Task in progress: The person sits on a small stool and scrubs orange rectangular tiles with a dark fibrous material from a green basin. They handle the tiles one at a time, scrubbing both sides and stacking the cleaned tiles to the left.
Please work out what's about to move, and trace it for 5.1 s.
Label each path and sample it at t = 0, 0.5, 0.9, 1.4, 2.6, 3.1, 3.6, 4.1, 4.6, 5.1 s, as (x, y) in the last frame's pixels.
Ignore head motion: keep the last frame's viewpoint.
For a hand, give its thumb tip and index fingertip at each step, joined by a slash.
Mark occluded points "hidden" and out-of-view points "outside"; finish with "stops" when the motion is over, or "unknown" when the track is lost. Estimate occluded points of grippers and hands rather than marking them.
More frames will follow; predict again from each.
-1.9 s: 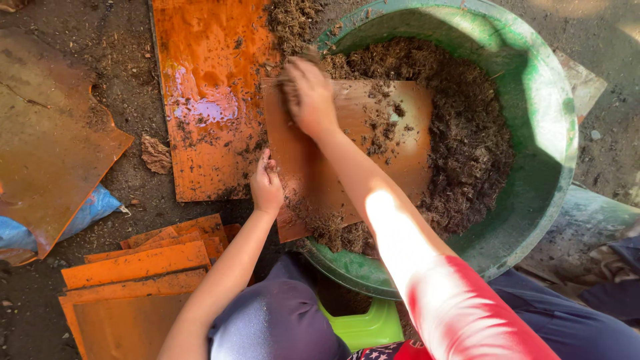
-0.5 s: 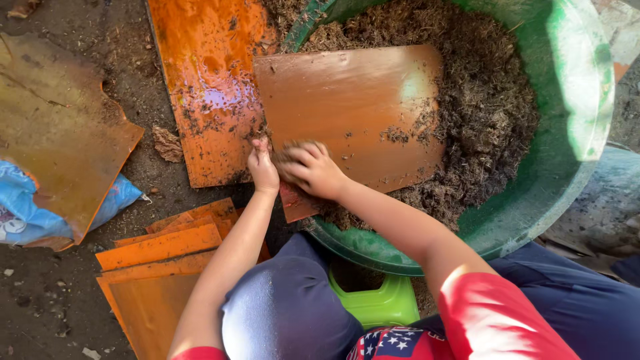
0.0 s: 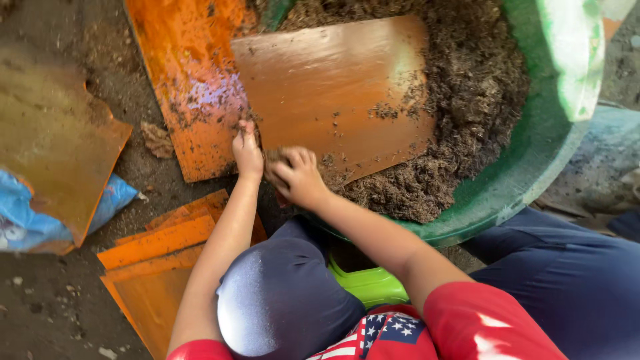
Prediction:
brownish-orange rectangular tile: (337, 105) (332, 101) (331, 104) (334, 108) (313, 108) (275, 108) (274, 113) (274, 117) (274, 120) (282, 105)
handful of dark fibrous material: (281, 168) (360, 149) (299, 176) (308, 186) (426, 97) (320, 109) (407, 75) (353, 91) (393, 48) (351, 155)
left hand: (245, 115)/(254, 116) (247, 130)/(244, 118) (245, 134)/(240, 123) (251, 134)/(243, 121) (243, 144)/(231, 132) (197, 139)/(180, 132) (198, 147)/(179, 139) (200, 147)/(179, 140) (201, 145)/(181, 139) (202, 125)/(184, 117)
right hand: (273, 179)/(273, 168) (356, 144)/(355, 147) (298, 194)/(287, 180) (308, 203)/(291, 197) (416, 87)/(442, 79) (307, 122)/(307, 96) (400, 77)/(405, 58) (327, 91)/(343, 66) (390, 54)/(394, 29) (342, 161)/(349, 142)

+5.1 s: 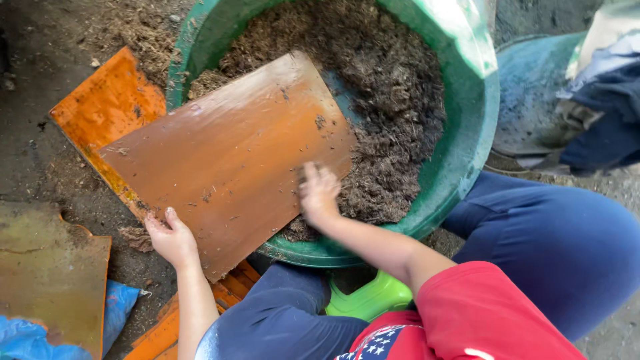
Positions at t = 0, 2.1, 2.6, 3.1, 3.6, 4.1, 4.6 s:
brownish-orange rectangular tile: (232, 163) hidden outside outside outside stops
bright orange rectangular tile: (108, 112) (108, 112) (108, 112) (108, 112) (108, 112) (168, 137) (166, 142)
right hand: (308, 189)/(307, 169) (366, 48)/(367, 23) (375, 38)/(366, 5) unknown

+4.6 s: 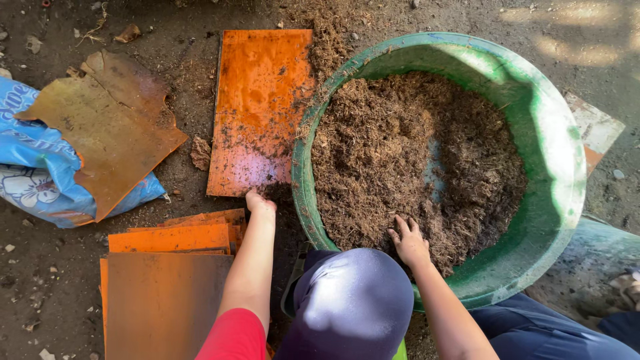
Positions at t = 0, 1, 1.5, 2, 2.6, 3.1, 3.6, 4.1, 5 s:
bright orange rectangular tile: (260, 112) (141, 44) (251, 55) (365, 66) (333, 113) (352, 139) (352, 139) (342, 141) (343, 143)
handful of dark fibrous material: hidden hidden hidden hidden hidden (397, 213) (338, 169) (408, 155) (416, 135)
left hand: (250, 178)/(259, 174) (33, 21)/(25, 11) unknown
right hand: (389, 229)/(398, 214) (383, 222)/(390, 208) (382, 231)/(392, 210) (350, 246)/(356, 199) (352, 248)/(350, 219) (382, 225)/(406, 201) (325, 175)/(336, 151) (376, 151)/(406, 147) (399, 136)/(408, 126)

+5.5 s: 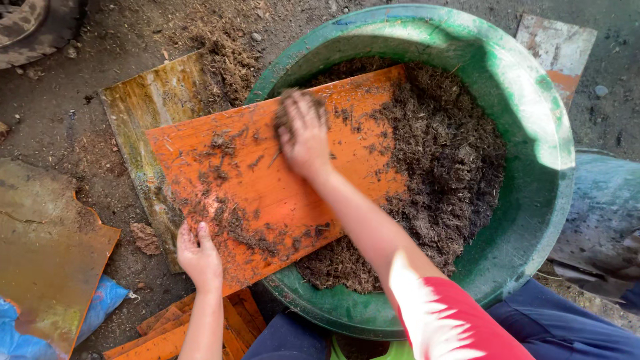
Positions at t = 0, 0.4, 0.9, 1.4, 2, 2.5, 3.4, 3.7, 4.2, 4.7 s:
bright orange rectangular tile: (280, 175) (274, 179) (284, 169) (282, 171) (302, 162) (307, 149) (316, 159) (315, 160) (316, 155) (311, 155)
handful of dark fibrous material: (298, 115) (394, 87) (395, 177) (367, 122) (428, 205) (348, 215) (215, 125) (269, 101) (309, 133) (208, 108)
left hand: (202, 226)/(184, 222) (194, 227)/(175, 225) (203, 216)/(186, 211) (202, 220)/(184, 217) (195, 203)/(194, 189) (194, 203)/(214, 184) (205, 225)/(223, 202) (204, 228)/(219, 207) (217, 220)/(227, 201) (227, 219)/(234, 199)
right hand: (284, 127)/(289, 97) (383, 89)/(396, 69) (373, 175)/(394, 159) (357, 129)/(365, 107) (411, 218)/(431, 190) (349, 243)/(350, 204) (200, 155)/(180, 134) (256, 115)/(247, 91) (308, 137)/(311, 109) (207, 130)/(189, 106)

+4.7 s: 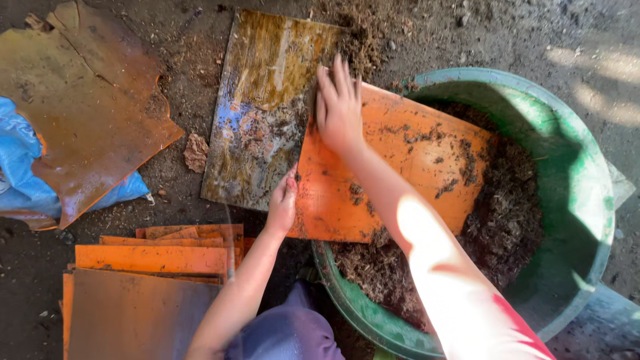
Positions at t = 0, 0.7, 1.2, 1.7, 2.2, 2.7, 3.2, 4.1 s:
bright orange rectangular tile: (390, 165) (377, 174) (371, 171) (374, 165) (367, 164) (344, 158) (330, 163) (328, 156)
handful of dark fibrous material: (340, 80) (456, 159) hidden hidden hidden hidden hidden (430, 171)
left hand: (291, 179)/(295, 165) (273, 183)/(272, 169) (246, 178)/(270, 162) (231, 172)/(266, 150) (227, 162)/(265, 147) (261, 170)/(246, 160) (248, 179)/(224, 168) (237, 153)/(230, 139)
right hand: (326, 97)/(326, 70) (440, 127)/(461, 126) (281, 179)/(296, 154) (365, 187)/(388, 176) (318, 220)/(328, 196) (343, 177)/(357, 155) (464, 172)/(478, 153) (416, 184)/(441, 163)

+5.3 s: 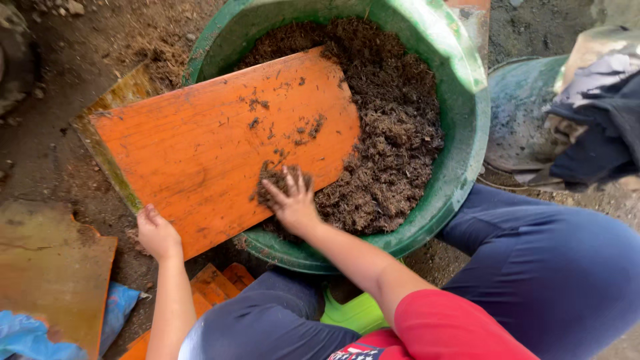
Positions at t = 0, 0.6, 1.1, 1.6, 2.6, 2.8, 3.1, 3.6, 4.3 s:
bright orange rectangular tile: (230, 148) (210, 68) (246, 58) (296, 45) (247, 152) (256, 152) (266, 152) (273, 159) (272, 165)
handful of dark fibrous material: (282, 186) hidden hidden hidden (354, 148) (263, 172) (250, 170) (335, 77) (306, 79)
left hand: (150, 202)/(147, 202) (47, 53)/(45, 59) unknown
right hand: (276, 202)/(269, 176) (341, 201)/(348, 159) (334, 202)/(341, 155) (344, 206)/(334, 163) (350, 170)/(353, 137) (256, 195)/(256, 156) (239, 194)/(235, 172) (324, 84)/(326, 76) (303, 89)/(298, 70)

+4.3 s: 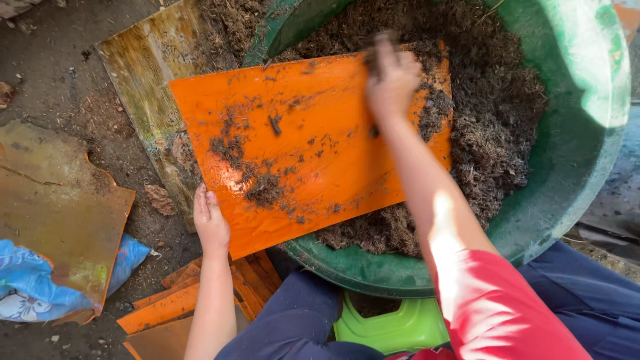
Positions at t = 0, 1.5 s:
bright orange rectangular tile: (315, 145) (304, 137)
handful of dark fibrous material: (385, 58) (327, 178)
right hand: (378, 68)/(379, 44) (314, 194)/(325, 167)

